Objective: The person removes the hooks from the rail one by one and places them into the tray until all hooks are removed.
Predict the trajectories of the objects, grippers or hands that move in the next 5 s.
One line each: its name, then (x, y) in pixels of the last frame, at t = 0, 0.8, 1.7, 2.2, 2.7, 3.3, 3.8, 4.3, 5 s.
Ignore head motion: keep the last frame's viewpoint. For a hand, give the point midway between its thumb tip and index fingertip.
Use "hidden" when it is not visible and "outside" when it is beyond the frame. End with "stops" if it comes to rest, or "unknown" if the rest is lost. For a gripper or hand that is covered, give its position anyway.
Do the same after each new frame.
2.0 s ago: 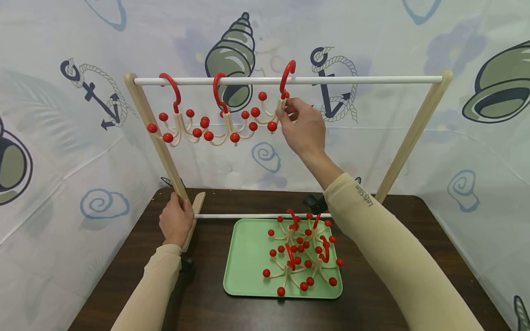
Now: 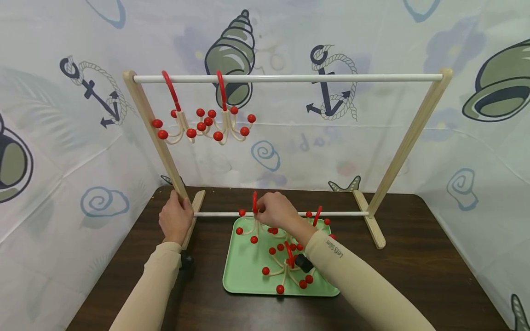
cream multi-arm hanger with red hook and balls: (256, 222) (262, 226) stops
right hand: (250, 217) (256, 217) (261, 223) (266, 213) (250, 168) (241, 127) (229, 123) (222, 119) (219, 123)

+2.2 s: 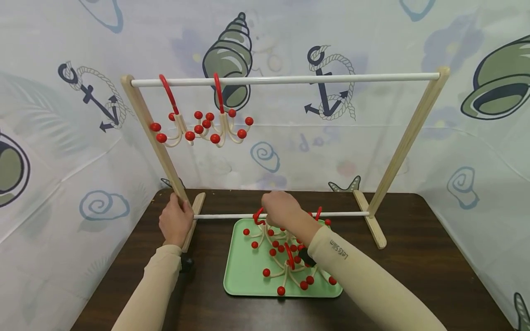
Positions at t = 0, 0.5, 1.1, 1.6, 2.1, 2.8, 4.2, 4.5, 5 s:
cream multi-arm hanger with red hook and balls: (224, 119) (224, 119) (224, 119) (224, 119) (223, 119) (222, 119) (259, 118) (267, 115) (271, 119)
right hand: (265, 215) (249, 169) (238, 128) (227, 125) (219, 121) (217, 125) (253, 126) (260, 122) (262, 127)

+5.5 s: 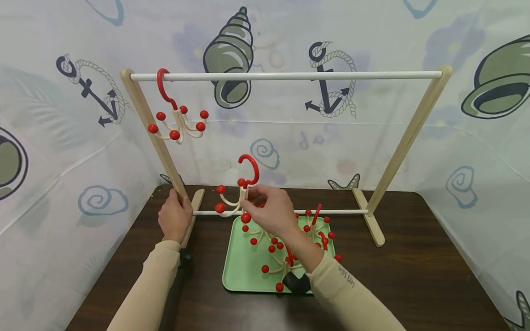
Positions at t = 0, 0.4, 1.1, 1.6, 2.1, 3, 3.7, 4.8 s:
cream multi-arm hanger with red hook and balls: (243, 194) (235, 226) (237, 239) (246, 237) stops
right hand: (236, 199) (227, 229) (232, 238) (237, 237) (241, 239) (242, 230) (242, 209) (187, 139)

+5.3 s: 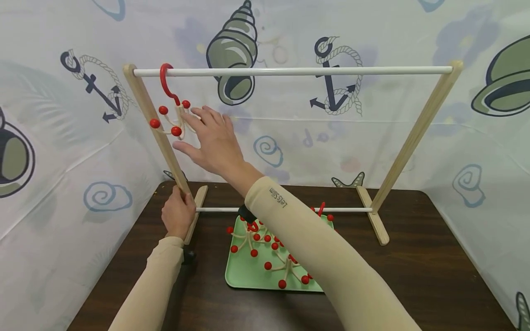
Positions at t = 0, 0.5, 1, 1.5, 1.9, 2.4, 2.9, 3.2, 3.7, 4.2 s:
cream multi-arm hanger with red hook and balls: (180, 111) (180, 111) (182, 112) (188, 99) (207, 103) (225, 147) (233, 223) (236, 246) (242, 258) (253, 261)
right hand: (172, 129) (161, 128) (166, 124) (171, 112) (188, 116) (209, 163) (219, 238) (224, 263) (229, 273) (236, 275)

